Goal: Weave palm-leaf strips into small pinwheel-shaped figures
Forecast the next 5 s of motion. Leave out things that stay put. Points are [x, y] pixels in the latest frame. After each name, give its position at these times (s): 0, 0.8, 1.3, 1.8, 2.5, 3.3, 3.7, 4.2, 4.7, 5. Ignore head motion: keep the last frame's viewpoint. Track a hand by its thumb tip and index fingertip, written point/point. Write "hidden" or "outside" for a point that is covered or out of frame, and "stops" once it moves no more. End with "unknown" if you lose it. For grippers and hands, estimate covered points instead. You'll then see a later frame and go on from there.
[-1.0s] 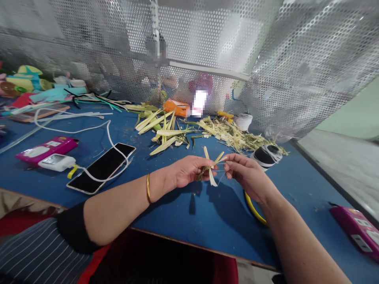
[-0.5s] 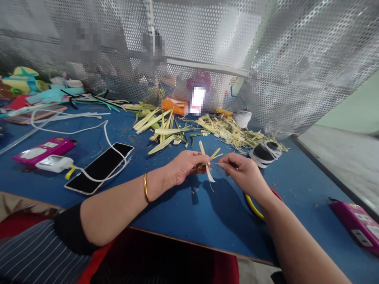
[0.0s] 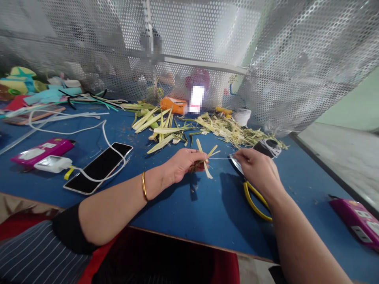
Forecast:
palm-leaf pinwheel figure: [204, 159] [204, 159] [210, 168] [214, 168] [208, 158] [212, 175] [215, 174] [210, 159] [213, 167] [206, 159]
left hand: [210, 156]/[208, 160] [210, 157]/[206, 161] [219, 169]/[214, 171] [219, 175]/[214, 166] [212, 159]/[213, 158] [217, 182]/[211, 172] [221, 182]/[217, 170] [215, 160]/[216, 156] [219, 169]/[221, 166] [212, 160]/[213, 158]
right hand: [238, 156]/[234, 158] [217, 161]/[216, 166] [218, 161]/[216, 168] [213, 162]/[220, 168] [213, 168]/[217, 173] [219, 163]/[218, 170] [219, 165]/[221, 168] [215, 163]/[217, 169] stops

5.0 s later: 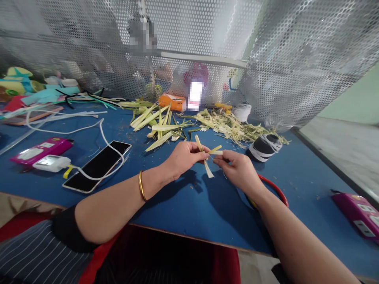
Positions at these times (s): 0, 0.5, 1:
palm-leaf pinwheel figure: [205, 155] [201, 152] [210, 167]
left hand: [210, 156]/[211, 154] [207, 153]/[205, 151] [215, 175]/[209, 166]
right hand: [216, 159]/[217, 166] [212, 163]/[210, 172] [217, 158]/[215, 164]

